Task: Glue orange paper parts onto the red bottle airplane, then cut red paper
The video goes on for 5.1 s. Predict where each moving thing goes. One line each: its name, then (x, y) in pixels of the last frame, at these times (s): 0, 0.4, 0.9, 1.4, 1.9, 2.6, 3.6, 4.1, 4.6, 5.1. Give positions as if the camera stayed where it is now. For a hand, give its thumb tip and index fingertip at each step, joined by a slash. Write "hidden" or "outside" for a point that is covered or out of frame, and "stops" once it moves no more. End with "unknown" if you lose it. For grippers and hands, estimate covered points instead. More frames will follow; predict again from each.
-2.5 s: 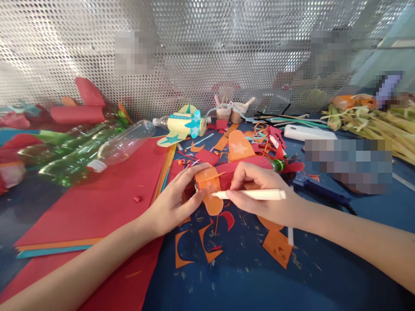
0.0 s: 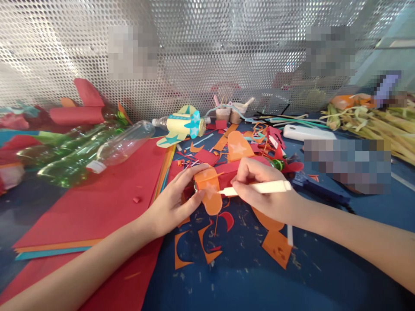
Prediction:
red bottle airplane with orange wings: (233, 173) (234, 172) (233, 172) (232, 171) (232, 171) (203, 136) (176, 133) (169, 145) (171, 149) (175, 147)
white marker pen: (256, 188) (257, 187) (255, 185) (249, 189) (287, 183) (242, 244) (233, 208) (232, 199) (243, 177) (243, 178)
left hand: (204, 191)/(209, 167) (204, 190)/(210, 167) (204, 191)/(209, 167) (203, 191)/(209, 168) (199, 184)/(204, 164) (173, 172)/(158, 148) (140, 148)/(130, 137) (132, 152)/(132, 145) (133, 154)/(131, 144) (138, 154)/(128, 138)
right hand: (231, 186)/(248, 188) (231, 186)/(248, 188) (230, 184)/(246, 186) (227, 190)/(235, 188) (257, 172)/(264, 186) (215, 276)/(218, 244) (221, 221)/(217, 216) (223, 203)/(218, 199) (253, 179)/(235, 177) (246, 178)/(238, 175)

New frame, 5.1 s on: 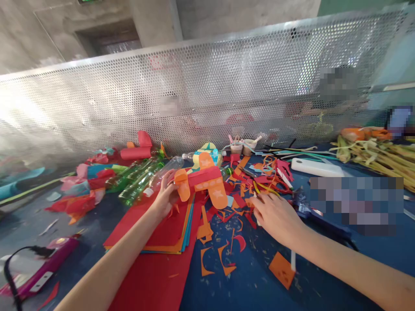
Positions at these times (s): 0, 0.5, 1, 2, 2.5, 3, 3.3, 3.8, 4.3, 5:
red bottle airplane with orange wings: (204, 179) (198, 175) (200, 187) (187, 194) (142, 189) (106, 186) (106, 184) (120, 184) stops
clear plastic bottle with white cap: (165, 173) (165, 173) (165, 173) (165, 173) (165, 173) (165, 173) (165, 173) (167, 174) (218, 177) (233, 183)
left hand: (181, 185)/(174, 172) (170, 179)/(174, 179) (174, 196)/(166, 178) (155, 202)/(156, 194) unknown
right hand: (258, 206)/(251, 203) (254, 208)/(253, 204) (250, 210)/(251, 206) (249, 214)/(248, 208) (248, 213)/(247, 210) (248, 214)/(247, 209) (248, 214)/(247, 209) (248, 214)/(247, 208) (256, 193)/(251, 166) (266, 185)/(258, 180)

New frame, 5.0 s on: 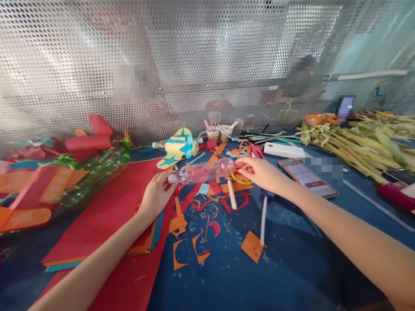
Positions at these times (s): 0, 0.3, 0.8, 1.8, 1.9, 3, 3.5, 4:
white marker pen: (231, 194) (231, 196) (237, 186) (267, 185) (267, 185) (262, 190) (265, 165) (268, 160)
left hand: (176, 181)/(176, 174) (177, 183)/(177, 174) (158, 199)/(153, 183) (224, 172)/(230, 174) (217, 168)/(222, 170) (193, 185)/(196, 183) (241, 177)/(246, 168) (243, 180)/(249, 178)
right hand: (240, 171)/(232, 167) (229, 197)/(227, 195) (241, 192)/(235, 194) (272, 188)/(264, 193) (273, 190)/(264, 194) (264, 193)/(253, 190) (264, 164)/(257, 156) (268, 160)/(263, 150)

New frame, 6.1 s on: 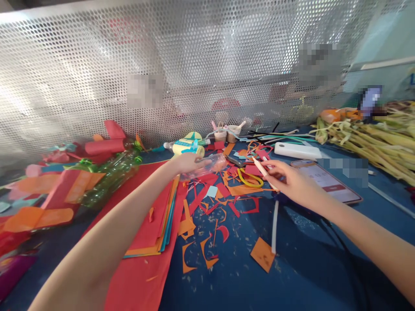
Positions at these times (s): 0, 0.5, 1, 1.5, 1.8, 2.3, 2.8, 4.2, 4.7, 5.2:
white marker pen: (265, 174) (265, 173) (264, 170) (250, 188) (250, 194) (248, 197) (251, 188) (250, 168) stops
clear plastic bottle with white cap: (206, 166) (192, 169) stops
left hand: (206, 166)/(202, 160) (198, 161)/(196, 158) (204, 151)/(203, 149) (225, 188)/(224, 188) (227, 194)/(227, 191) (229, 201)/(227, 196) (228, 197)/(230, 188) (163, 212)/(161, 208) (173, 219)/(176, 205) (156, 230)/(153, 227)
right hand: (265, 174)/(259, 165) (265, 175)/(258, 166) (265, 173)/(256, 167) (251, 190)/(244, 188) (249, 196)/(241, 192) (246, 197)/(240, 197) (250, 186)/(241, 183) (175, 240)/(166, 216) (196, 204)/(191, 209) (194, 210)/(188, 207)

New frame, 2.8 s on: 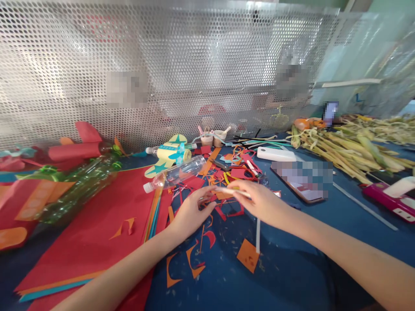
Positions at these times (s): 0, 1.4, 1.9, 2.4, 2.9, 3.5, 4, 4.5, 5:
white marker pen: (236, 192) (231, 174) stops
red paper sheet: (94, 228) (94, 228) (94, 228) (94, 228) (102, 235) (114, 266) (158, 270) (165, 242) (176, 272)
left hand: (215, 202)/(217, 192) (145, 223)/(143, 218) (156, 230)/(159, 214) (136, 243)/(133, 241) (103, 208)/(112, 209) (103, 212)/(109, 212) (137, 220)/(135, 213) (144, 229)/(138, 217) (118, 237)/(127, 220)
right hand: (235, 190)/(227, 187) (158, 252)/(148, 226) (182, 211)/(176, 216) (179, 217)/(173, 215) (125, 278)/(129, 265) (178, 270)/(177, 279) (245, 290)/(238, 309) (255, 260)/(251, 273) (267, 216)/(252, 227)

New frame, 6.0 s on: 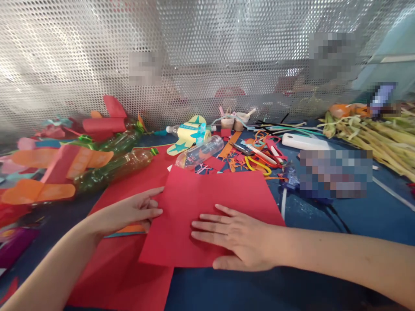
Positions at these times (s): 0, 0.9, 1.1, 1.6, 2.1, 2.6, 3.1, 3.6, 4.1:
red paper sheet: (211, 216) (208, 206) (206, 209) (209, 206) (201, 168) (221, 165) (223, 182) (218, 173) (218, 173)
left hand: (166, 209)/(166, 190) (167, 214)/(157, 211) (167, 215)/(157, 212) (164, 218)/(162, 214) (142, 144)/(148, 135) (223, 212)/(217, 182) (208, 226)/(215, 217) (201, 205)/(197, 204) (197, 201)/(194, 190)
right hand: (211, 270)/(187, 239) (238, 174)/(242, 159) (224, 189)/(220, 166) (239, 171)/(242, 157) (244, 146)/(239, 146) (253, 171)/(247, 171) (254, 224)/(251, 206) (257, 209)/(255, 202) (251, 185)/(256, 179)

